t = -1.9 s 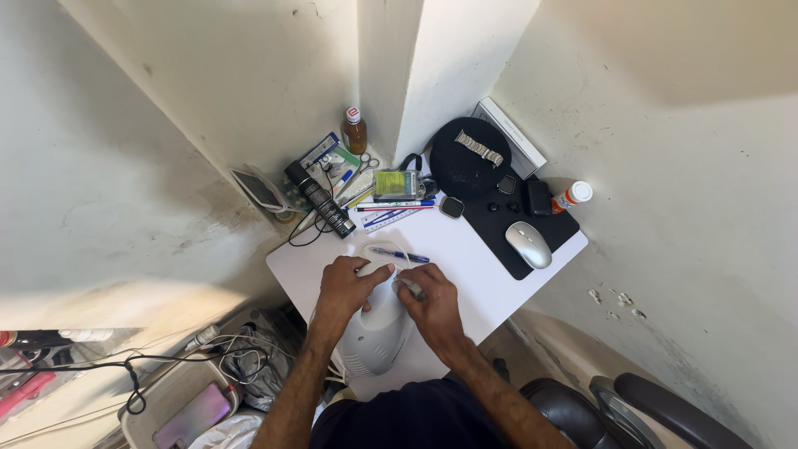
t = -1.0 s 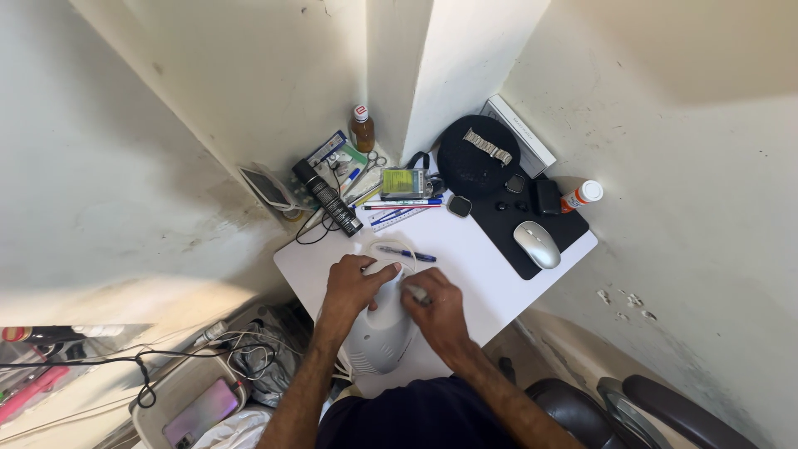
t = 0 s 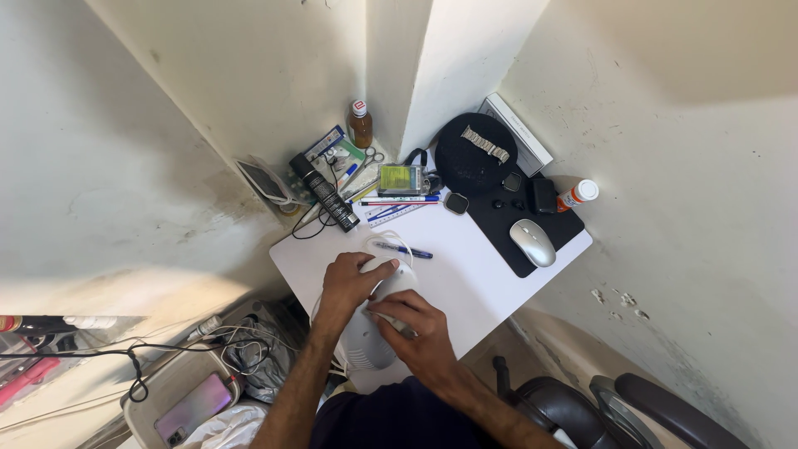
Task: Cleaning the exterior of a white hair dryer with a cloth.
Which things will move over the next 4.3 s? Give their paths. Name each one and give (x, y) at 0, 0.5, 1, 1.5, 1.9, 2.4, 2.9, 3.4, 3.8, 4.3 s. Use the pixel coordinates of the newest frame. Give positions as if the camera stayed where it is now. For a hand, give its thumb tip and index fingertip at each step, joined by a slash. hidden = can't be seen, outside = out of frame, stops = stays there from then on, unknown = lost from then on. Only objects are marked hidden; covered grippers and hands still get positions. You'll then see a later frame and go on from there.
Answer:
white corded hair dryer: (372, 319) (373, 313) (370, 315) (370, 314) (373, 314) (399, 319) (423, 321) stops
small grey cleaning cloth: (398, 324) (380, 327) (401, 324) (381, 350) (381, 344) (448, 382) (468, 378) (464, 372) stops
left hand: (395, 264)/(384, 269) (390, 258)/(380, 269) (389, 259)/(375, 270) (385, 260)/(376, 269) (392, 264)/(381, 272) (400, 281)/(378, 271) (430, 288)/(399, 271) stops
right hand: (377, 324)/(369, 310) (372, 328)/(367, 313) (388, 326)/(380, 313) (365, 357)/(364, 344) (367, 342)/(376, 335) (437, 359)/(438, 358) (455, 364)/(459, 356) (450, 358)/(453, 349) stops

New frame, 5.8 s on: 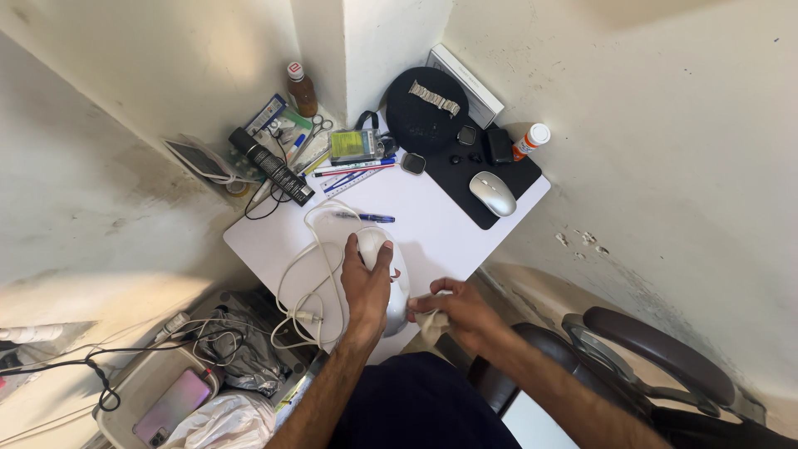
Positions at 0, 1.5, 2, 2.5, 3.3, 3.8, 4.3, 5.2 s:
white corded hair dryer: (387, 282) (335, 287) (340, 282) (338, 290) (332, 291) (363, 275) (387, 269) (367, 265)
small grey cleaning cloth: (431, 324) (362, 306) (350, 296) (341, 223) (351, 245) (389, 275) (418, 299) (374, 250)
left hand: (387, 245)/(358, 235) (288, 257)/(295, 276) (292, 250)/(302, 267) (317, 253)/(295, 253) (309, 278)/(295, 259) (354, 254)/(310, 251) (373, 230)/(321, 235) (325, 265)/(331, 248)
right hand: (419, 303)/(433, 292) (368, 338)/(343, 319) (346, 347)/(323, 320) (341, 235)/(340, 222) (357, 275)/(345, 247) (404, 305)/(393, 273) (433, 286)/(413, 279) (381, 295)/(371, 260)

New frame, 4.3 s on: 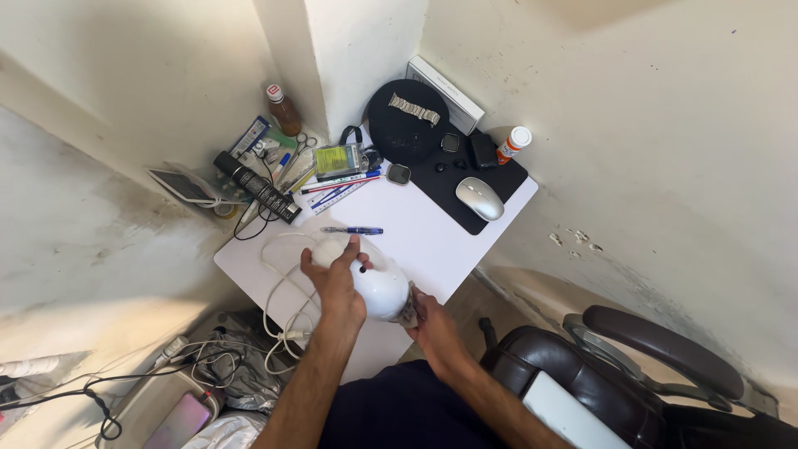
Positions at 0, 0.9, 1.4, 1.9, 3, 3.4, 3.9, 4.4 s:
white corded hair dryer: (370, 281) (350, 278) (350, 278) (361, 280) (344, 264) (331, 267) (329, 270) (328, 273)
small grey cleaning cloth: (409, 308) (356, 262) (313, 241) (405, 286) (361, 288) (355, 284) (370, 279) (385, 274)
left hand: (357, 242)/(308, 250) (311, 279)/(317, 263) (285, 294)/(290, 278) (356, 292)/(369, 249) (342, 254)/(336, 244) (314, 261)/(313, 253) (316, 271)/(319, 260) (321, 267)/(335, 271)
right hand: (422, 294)/(403, 288) (365, 307)/(353, 273) (313, 265)/(319, 258) (413, 311)/(405, 272) (372, 309)/(359, 266) (366, 325)/(334, 298) (361, 320)/(334, 306) (401, 275)/(393, 260)

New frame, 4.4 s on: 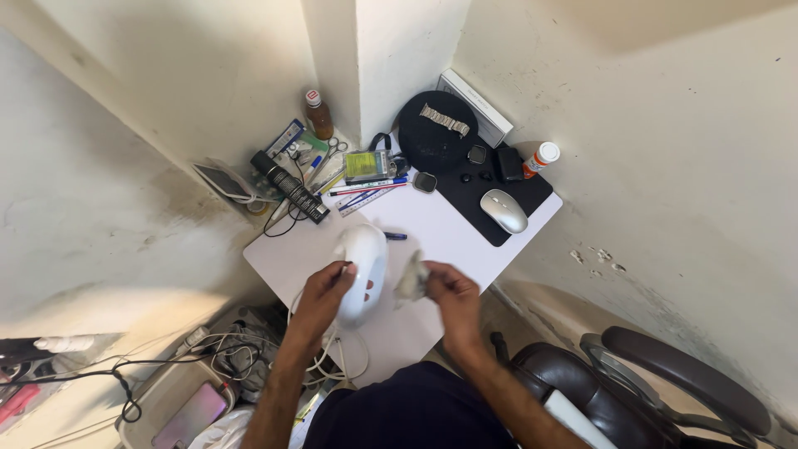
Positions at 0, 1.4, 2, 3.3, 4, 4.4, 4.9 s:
white corded hair dryer: (360, 273) (409, 271) (402, 275) (394, 277) (398, 277) (403, 256) (403, 256)
small grey cleaning cloth: (413, 278) (416, 276) (417, 253) (363, 290) (358, 308) (377, 305) (398, 293)
left hand: (354, 267)/(365, 272) (400, 268)/(408, 270) (344, 270)/(357, 270) (368, 298)/(375, 280) (351, 318)/(361, 301) (366, 286)/(373, 276) (381, 289)/(392, 275)
right hand: (429, 281)/(421, 266) (424, 296)/(408, 262) (426, 277)/(408, 244) (408, 263)/(419, 240) (413, 264)/(423, 239) (436, 293)/(425, 287) (389, 334)/(406, 301)

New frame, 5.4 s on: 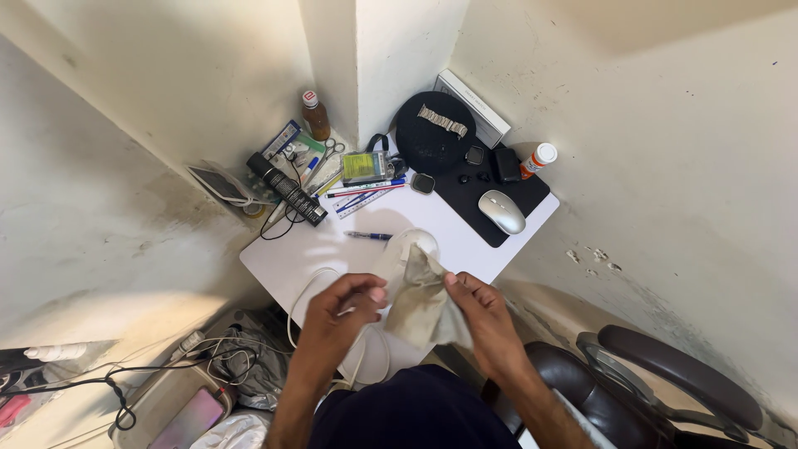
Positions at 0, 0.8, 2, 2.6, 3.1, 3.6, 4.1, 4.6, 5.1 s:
white corded hair dryer: (404, 259) (404, 259) (404, 259) (416, 265) (385, 257) (353, 257) (351, 259) (359, 256) (409, 262)
small grey cleaning cloth: (424, 303) (406, 300) (422, 314) (474, 251) (411, 260) (400, 297) (390, 234) (409, 271) (438, 313)
left hand: (378, 298)/(382, 286) (387, 306)/(390, 299) (405, 299)/(407, 297) (425, 287)/(400, 259) (369, 250)/(346, 229) (310, 242)/(299, 248) (311, 245)/(300, 253) (330, 246)/(327, 266) (428, 262)/(403, 258)
right hand: (451, 280)/(434, 293) (427, 297)/(418, 285) (446, 299)/(434, 302) (480, 249)/(478, 248) (422, 293)/(409, 245) (432, 317)/(404, 293) (406, 252)/(384, 218) (419, 305)/(405, 261) (442, 309)/(436, 297)

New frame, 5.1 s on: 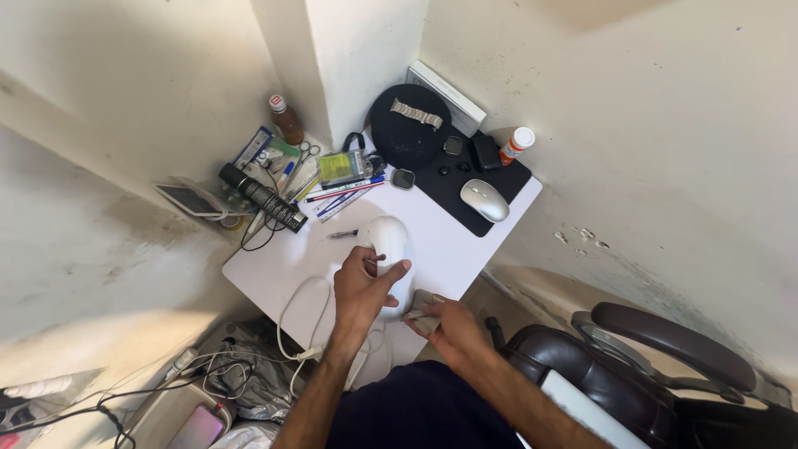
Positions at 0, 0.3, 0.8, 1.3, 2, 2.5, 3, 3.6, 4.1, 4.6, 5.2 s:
white corded hair dryer: (388, 264) (389, 267) (385, 269) (386, 268) (397, 282) (388, 290) (371, 285) stops
small grey cleaning cloth: (425, 311) (440, 301) (410, 325) (433, 303) (462, 255) (439, 292) (400, 280) (451, 290) (427, 293) stops
left hand: (406, 263)/(382, 261) (408, 264)/(389, 272) (353, 276)/(352, 285) (373, 274)/(379, 272) (397, 236)/(386, 292) (361, 269)/(354, 304) (332, 274)/(345, 309) (315, 275)/(331, 309) (325, 274)/(340, 306) (331, 276)/(342, 310) (331, 277)/(340, 315)
right hand: (428, 307)/(422, 295) (451, 294)/(443, 290) (413, 316)/(402, 313) (442, 294)/(430, 290) (474, 252)/(464, 242) (441, 283)/(440, 275) (399, 327)/(397, 277) (443, 280)/(440, 274) (414, 292)/(413, 283) (411, 290)/(412, 283) (407, 291)/(412, 282)

